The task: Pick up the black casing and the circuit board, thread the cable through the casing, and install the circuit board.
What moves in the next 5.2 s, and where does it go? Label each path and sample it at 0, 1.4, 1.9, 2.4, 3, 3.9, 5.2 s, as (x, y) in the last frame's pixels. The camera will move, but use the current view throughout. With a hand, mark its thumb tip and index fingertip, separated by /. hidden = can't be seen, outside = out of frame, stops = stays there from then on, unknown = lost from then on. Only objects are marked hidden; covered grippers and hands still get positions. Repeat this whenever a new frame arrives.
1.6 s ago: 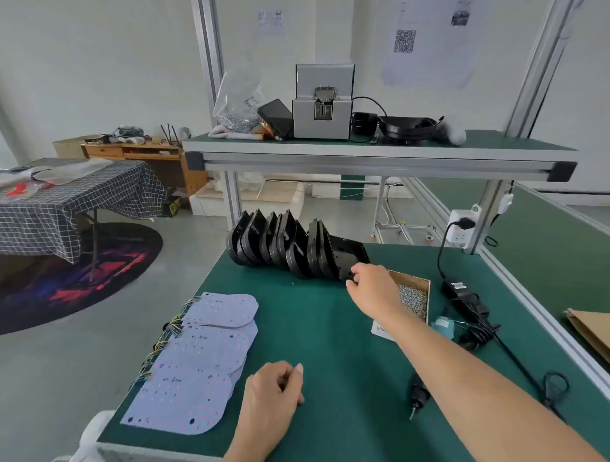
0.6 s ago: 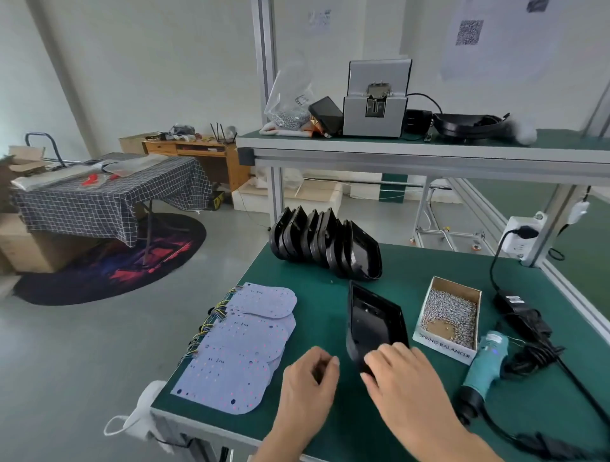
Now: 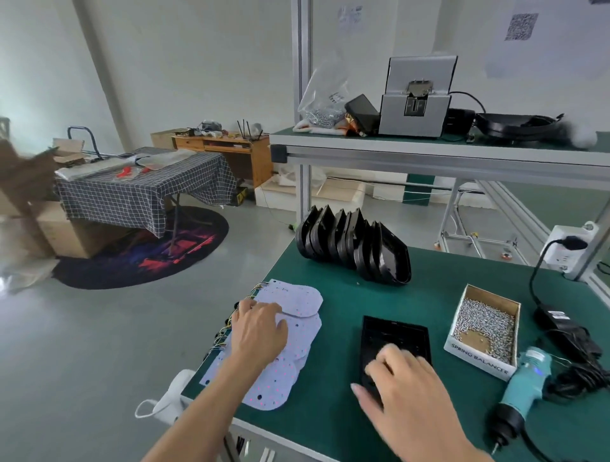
black plastic casing: (394, 351) (392, 377) stops
white LED circuit board with cable: (290, 298) (279, 284) (278, 296) (276, 292) (245, 221) (516, 215) (479, 340)
left hand: (280, 317)/(278, 306) (241, 303)/(242, 297) (233, 317)/(242, 305) (235, 315)/(244, 302) (222, 289)/(204, 283) (166, 325)/(186, 302) (381, 271)/(418, 277)
right hand: (356, 401)/(375, 389) (276, 283)/(310, 276) (279, 306)/(302, 300) (277, 307)/(294, 288) (250, 238)/(258, 231) (552, 249)/(499, 217) (450, 350)/(490, 343)

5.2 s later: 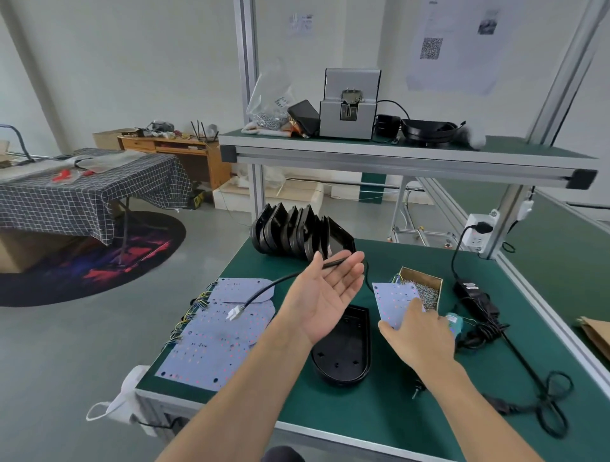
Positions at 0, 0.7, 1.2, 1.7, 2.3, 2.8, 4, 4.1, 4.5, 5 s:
black plastic casing: (342, 348) (342, 348) (342, 348) (342, 342) (349, 340) (346, 325) (356, 244) (354, 251) (341, 256) (317, 260)
white LED circuit board with cable: (397, 305) (399, 323) (395, 333) (412, 318) (414, 318) (414, 322) (414, 322) (414, 322) (409, 314) (420, 312)
left hand: (320, 254)/(351, 257) (348, 249)/(378, 258) (324, 324)/(303, 330) (327, 326)/(320, 328) (333, 321)/(329, 324) (305, 296)/(317, 313) (351, 164)/(336, 184) (343, 190)/(339, 203) (319, 204)/(315, 209) (281, 213)/(274, 224)

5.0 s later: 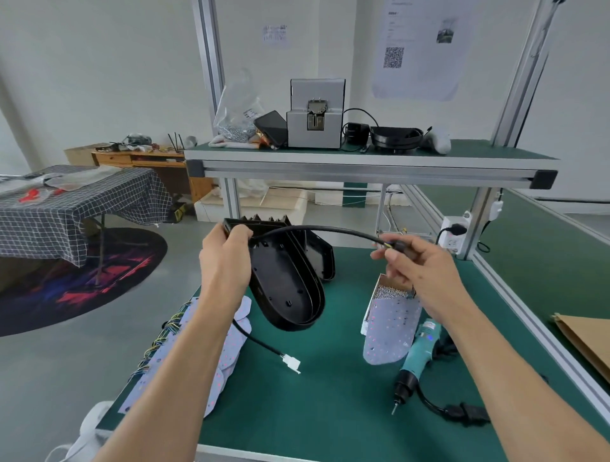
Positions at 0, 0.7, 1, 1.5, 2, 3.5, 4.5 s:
black plastic casing: (283, 277) (290, 281) (311, 289) (293, 295) (290, 299) (293, 306) (297, 294)
white LED circuit board with cable: (391, 326) (403, 332) (374, 314) (346, 353) (336, 354) (334, 363) (339, 359)
left hand: (244, 231)/(236, 242) (254, 234)/(243, 243) (282, 225)/(287, 228) (274, 231)/(280, 235) (278, 239)/(278, 240) (289, 247)/(285, 251) (278, 236)/(281, 241)
right hand: (382, 254)/(380, 242) (374, 207)/(354, 187) (297, 236)/(306, 216) (288, 246)/(279, 247) (288, 248)/(283, 247) (293, 256)/(284, 262) (333, 332)/(305, 290)

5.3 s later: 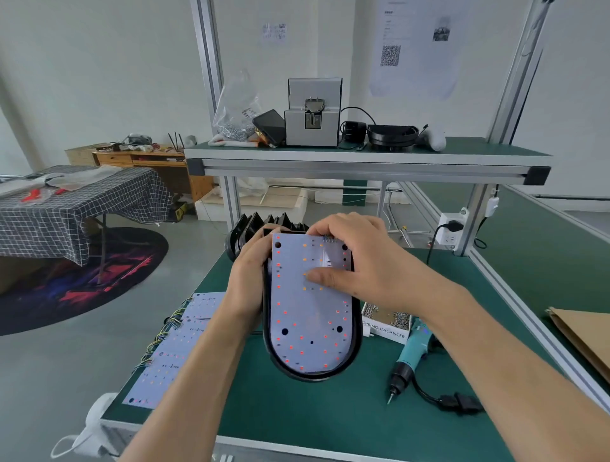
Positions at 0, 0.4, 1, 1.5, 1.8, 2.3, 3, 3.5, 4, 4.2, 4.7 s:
black plastic casing: (313, 305) (321, 301) (323, 309) (333, 303) (326, 306) (332, 311) (333, 317) (376, 304) (384, 333) (325, 332) (351, 353)
white LED circuit board with cable: (312, 301) (320, 300) (320, 308) (331, 305) (325, 308) (331, 313) (332, 318) (379, 306) hidden hidden hidden
left hand: (286, 239)/(283, 253) (284, 223)/(299, 242) (288, 265)/(310, 266) (253, 230)/(293, 234) (304, 256)/(306, 245) (305, 257)/(310, 244) (311, 261)/(311, 251) (329, 272)/(337, 287) (311, 240)/(314, 231) (338, 242)/(339, 242) (347, 253)/(347, 245)
right hand: (307, 276)/(309, 242) (321, 263)/(330, 234) (324, 265)/(333, 236) (337, 265)/(339, 235) (329, 269)/(338, 230) (338, 265)/(338, 248) (340, 254)/(337, 266) (376, 246)/(356, 266) (405, 281)/(365, 280) (426, 260)/(383, 248) (347, 274)/(339, 289)

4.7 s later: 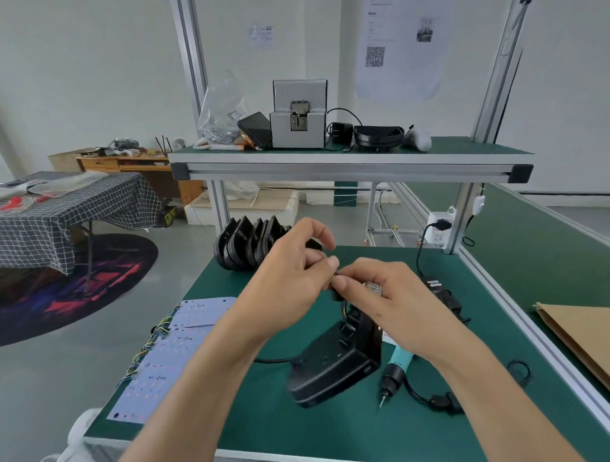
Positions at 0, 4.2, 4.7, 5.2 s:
black plastic casing: (338, 360) hidden (318, 351) (330, 348)
left hand: (333, 257)/(332, 249) (338, 283)/(346, 269) (319, 287)/(307, 309) (328, 275)/(317, 297)

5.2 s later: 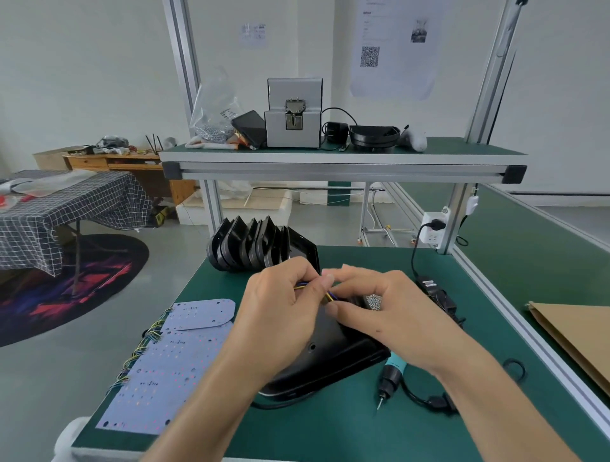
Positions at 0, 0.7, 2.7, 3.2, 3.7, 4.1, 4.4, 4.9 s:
black plastic casing: (329, 352) (345, 358) hidden hidden hidden (353, 357) (352, 357) (355, 321)
white LED circuit board with cable: hidden hidden hidden hidden hidden (361, 353) (358, 357) (354, 320)
left hand: (326, 277)/(316, 300) (347, 286)/(332, 310) unknown
right hand: (329, 308)/(318, 299) (353, 324)/(343, 302) unknown

